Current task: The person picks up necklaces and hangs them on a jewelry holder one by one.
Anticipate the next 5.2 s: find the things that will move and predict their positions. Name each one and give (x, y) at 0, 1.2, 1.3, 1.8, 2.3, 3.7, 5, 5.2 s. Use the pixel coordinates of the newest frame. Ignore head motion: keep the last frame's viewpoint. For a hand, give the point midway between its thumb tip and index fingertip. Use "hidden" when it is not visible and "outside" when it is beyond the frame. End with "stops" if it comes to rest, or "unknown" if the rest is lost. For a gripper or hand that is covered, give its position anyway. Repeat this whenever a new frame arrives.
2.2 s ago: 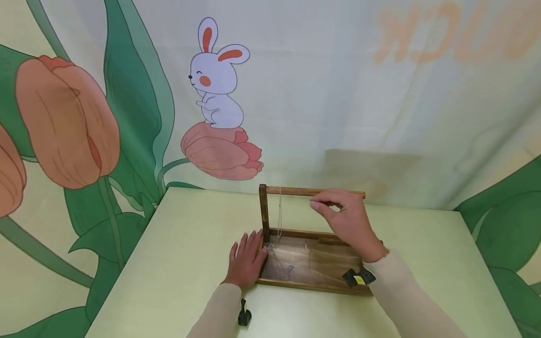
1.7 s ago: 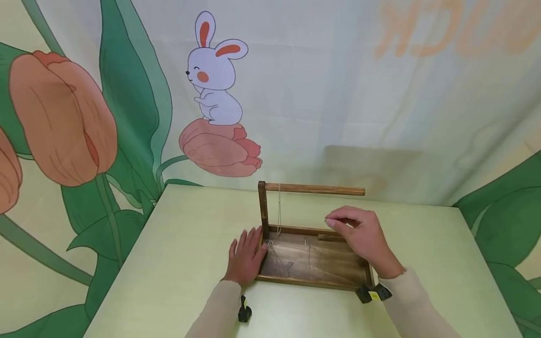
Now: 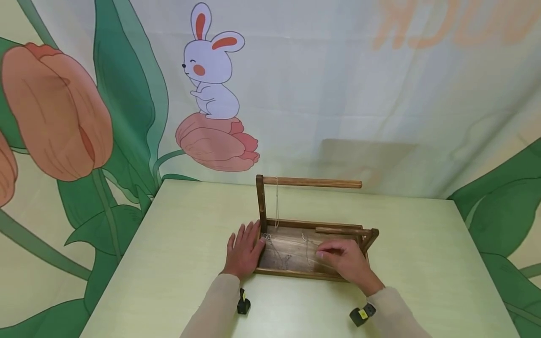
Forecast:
thin silver chain necklace: (306, 246) (306, 246) (306, 246) (306, 246) (306, 246) (306, 246) (297, 244) (298, 238)
right hand: (306, 244) (303, 234) (304, 232) (307, 239) (309, 260) (303, 248) (291, 213) (290, 210)

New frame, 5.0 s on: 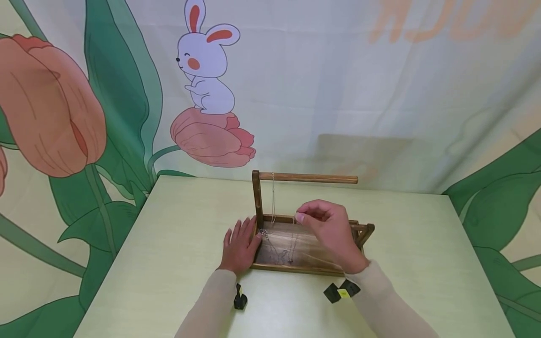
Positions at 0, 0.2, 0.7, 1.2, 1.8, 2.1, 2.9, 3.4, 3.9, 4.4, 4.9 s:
thin silver chain necklace: (293, 240) (294, 234) (291, 222) (296, 219) (302, 207) (311, 203) (327, 201) (337, 201) (350, 202) (355, 201) (348, 199)
right hand: (287, 210) (286, 206) (284, 196) (286, 190) (296, 180) (303, 178) (318, 177) (332, 177) (344, 175) (351, 170) (346, 168)

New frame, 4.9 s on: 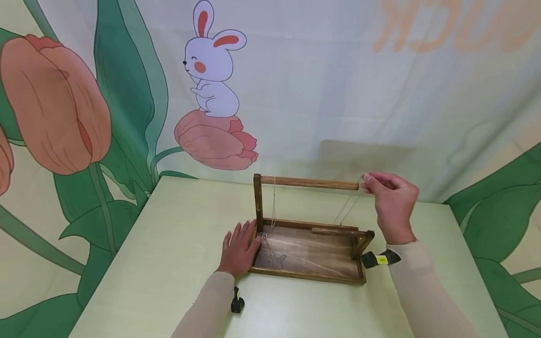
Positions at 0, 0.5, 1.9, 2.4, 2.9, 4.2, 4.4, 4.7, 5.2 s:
thin silver chain necklace: (349, 205) (345, 205) (322, 204) (314, 203) (307, 206) (295, 207) (296, 207) (298, 206) (294, 205)
right hand: (348, 173) (340, 173) (319, 173) (311, 173) (302, 173) (291, 175) (291, 175) (290, 176) (290, 185)

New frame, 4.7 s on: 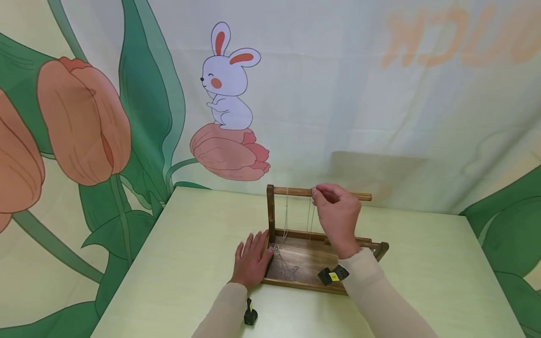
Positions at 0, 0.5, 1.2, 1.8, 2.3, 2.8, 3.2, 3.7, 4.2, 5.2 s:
silver necklace with dark pendant: (286, 263) (286, 263) (286, 263) (286, 263) (286, 263) (286, 263) (287, 262) (287, 259) (284, 254) (287, 246)
right hand: (302, 186) (303, 195) (284, 233) (285, 244) (288, 256) (291, 257) (289, 250) (286, 249) (282, 242) (283, 223)

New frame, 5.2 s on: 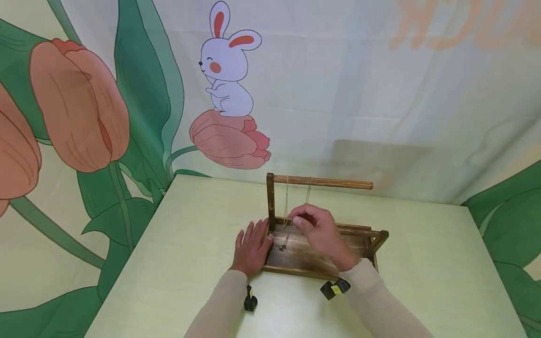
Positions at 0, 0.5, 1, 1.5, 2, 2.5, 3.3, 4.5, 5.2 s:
silver necklace with dark pendant: (287, 236) (296, 235) (299, 228) (300, 222) (312, 226) (319, 217) (331, 209) (347, 209) (351, 209)
right hand: (284, 213) (288, 209) (291, 203) (297, 198) (302, 197) (312, 190) (327, 183) (343, 182) (348, 180)

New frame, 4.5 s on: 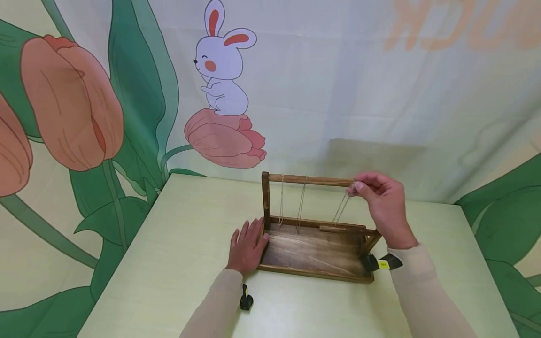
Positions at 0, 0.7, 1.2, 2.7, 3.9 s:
silver necklace with dark pendant: (341, 207) (345, 207) (355, 205) (357, 201) (349, 201)
right hand: (338, 181) (343, 179) (350, 179) (354, 174) (342, 174)

